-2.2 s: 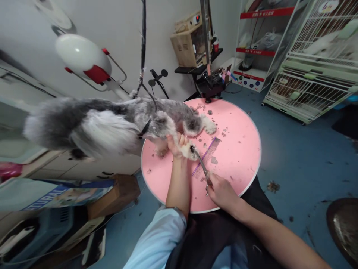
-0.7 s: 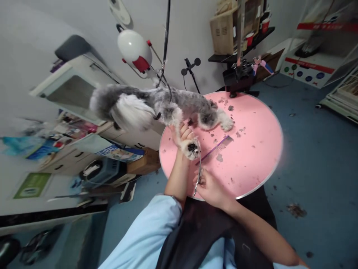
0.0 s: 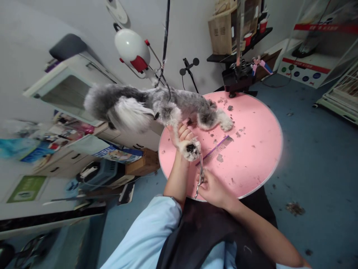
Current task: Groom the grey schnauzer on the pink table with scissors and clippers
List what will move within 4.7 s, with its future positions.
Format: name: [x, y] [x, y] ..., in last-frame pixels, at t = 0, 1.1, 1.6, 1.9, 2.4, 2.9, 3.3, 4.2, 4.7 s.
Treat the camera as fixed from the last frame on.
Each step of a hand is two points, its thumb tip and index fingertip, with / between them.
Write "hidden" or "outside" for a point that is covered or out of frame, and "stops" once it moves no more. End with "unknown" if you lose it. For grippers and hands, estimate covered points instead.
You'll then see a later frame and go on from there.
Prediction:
curved steel grooming scissors: [201, 173] [202, 157] [200, 146] [198, 145] [203, 165] [204, 158] [212, 158] [243, 139] [263, 127]
purple metal grooming comb: [216, 150] [216, 150] [216, 150] [216, 150] [216, 150] [216, 150] [216, 150] [244, 130] [260, 118]
left hand: [166, 120]/[176, 134] [164, 121]/[173, 133] [167, 124]/[173, 133] [168, 126]/[173, 136] [168, 122]/[174, 130] [169, 122]/[174, 131] [182, 121]/[182, 129] [176, 130]/[175, 127] unknown
right hand: [200, 187]/[196, 178] [206, 161]/[200, 158] [213, 149]/[206, 150] [211, 147]/[203, 147] [207, 166]/[201, 164] [212, 164]/[207, 165] [217, 162]/[210, 158] unknown

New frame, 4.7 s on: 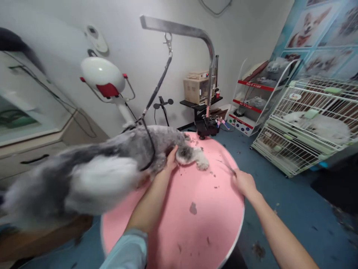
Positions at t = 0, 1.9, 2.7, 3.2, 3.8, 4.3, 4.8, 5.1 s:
grey schnauzer dog: hidden hidden [159, 120] [162, 119] [155, 133] [161, 131] [159, 135] [159, 134]
curved steel grooming scissors: [229, 170] [211, 147] [231, 153] [225, 156] [219, 158] [229, 158] [217, 157] [220, 156]
purple metal grooming comb: [227, 163] [209, 131] [230, 144] [224, 149] [217, 155] stops
right hand: [231, 175]/[228, 176] [218, 147]/[216, 149] [238, 160]/[242, 157] unknown

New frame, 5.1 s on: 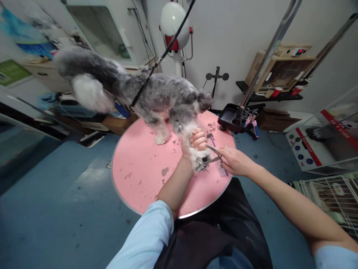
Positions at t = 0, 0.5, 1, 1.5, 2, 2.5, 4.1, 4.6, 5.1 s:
grey schnauzer dog: [155, 93] [154, 93] [158, 93] [162, 93] [163, 94] [164, 94] hidden hidden [167, 93]
curved steel grooming scissors: [217, 155] [218, 154] [213, 170] [212, 170] [210, 173] [208, 166] [195, 180] [199, 177] [205, 160]
left hand: [196, 129]/[192, 134] [197, 128]/[194, 134] [195, 125]/[197, 135] [193, 122]/[195, 137] stops
right hand: [222, 158]/[214, 156] [226, 156]/[219, 155] [216, 185]/[212, 177] [216, 186]/[210, 174] [209, 179]/[209, 170] [212, 174]/[209, 166] [190, 196]/[187, 183] [196, 189]/[193, 182] [206, 172]/[202, 169]

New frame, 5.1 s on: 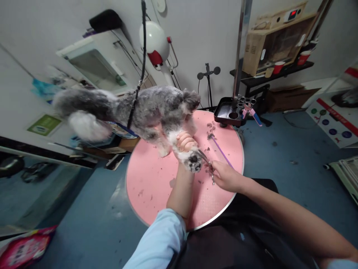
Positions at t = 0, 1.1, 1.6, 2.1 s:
grey schnauzer dog: [150, 108] [139, 108] [145, 106] [149, 104]
curved steel grooming scissors: [208, 164] [211, 150] [221, 164] [222, 161]
left hand: [182, 130]/[185, 141] [186, 132]/[180, 138] [191, 135]/[190, 139] [176, 111]/[174, 111]
right hand: [213, 176]/[207, 173] [223, 147]/[216, 151] [223, 163]/[227, 160] [228, 167]/[230, 168]

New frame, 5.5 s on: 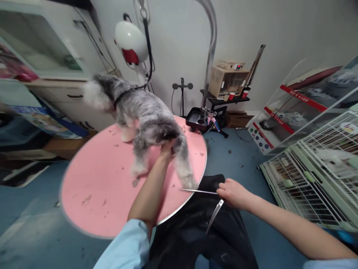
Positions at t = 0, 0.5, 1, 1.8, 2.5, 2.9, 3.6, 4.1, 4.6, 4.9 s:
grey schnauzer dog: [144, 114] [137, 108] [133, 113] [119, 115] [122, 110] [119, 106] [116, 106] [120, 106] [126, 105] [130, 104]
curved steel grooming scissors: [215, 213] [214, 197] [211, 162] [210, 187] [206, 176] [209, 167] [207, 156] [207, 163] [196, 169] [194, 171]
purple metal grooming comb: [201, 192] [199, 181] [200, 157] [195, 180] stops
left hand: [178, 135]/[174, 132] [176, 133]/[177, 132] [168, 137]/[175, 147] [165, 131]/[170, 137] [165, 131]/[164, 138] [165, 128]/[165, 138] [169, 129]/[168, 137] [170, 127]/[169, 137] [167, 123]/[171, 135] [166, 120]/[169, 135]
right hand: [222, 194]/[221, 196] [221, 185]/[219, 187] [202, 167]/[209, 175] [208, 193]/[203, 184] [212, 183]/[204, 179] [220, 170]/[210, 165] [224, 157]/[218, 158] [227, 165]/[219, 165] [198, 179]/[195, 174] [197, 180]/[194, 174]

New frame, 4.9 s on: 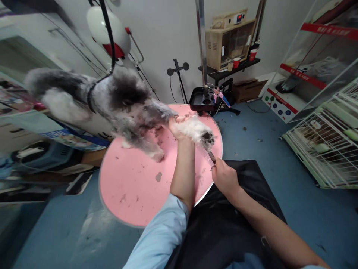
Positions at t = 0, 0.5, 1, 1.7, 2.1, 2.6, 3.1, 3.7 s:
curved steel grooming scissors: [211, 156] [209, 157] [212, 160] [207, 166] [208, 159] [210, 158] [211, 158] [219, 146]
right hand: [217, 165]/[211, 160] [213, 167]/[210, 159] [209, 173]/[206, 168] [207, 177]/[201, 169] [209, 174]/[203, 167] unknown

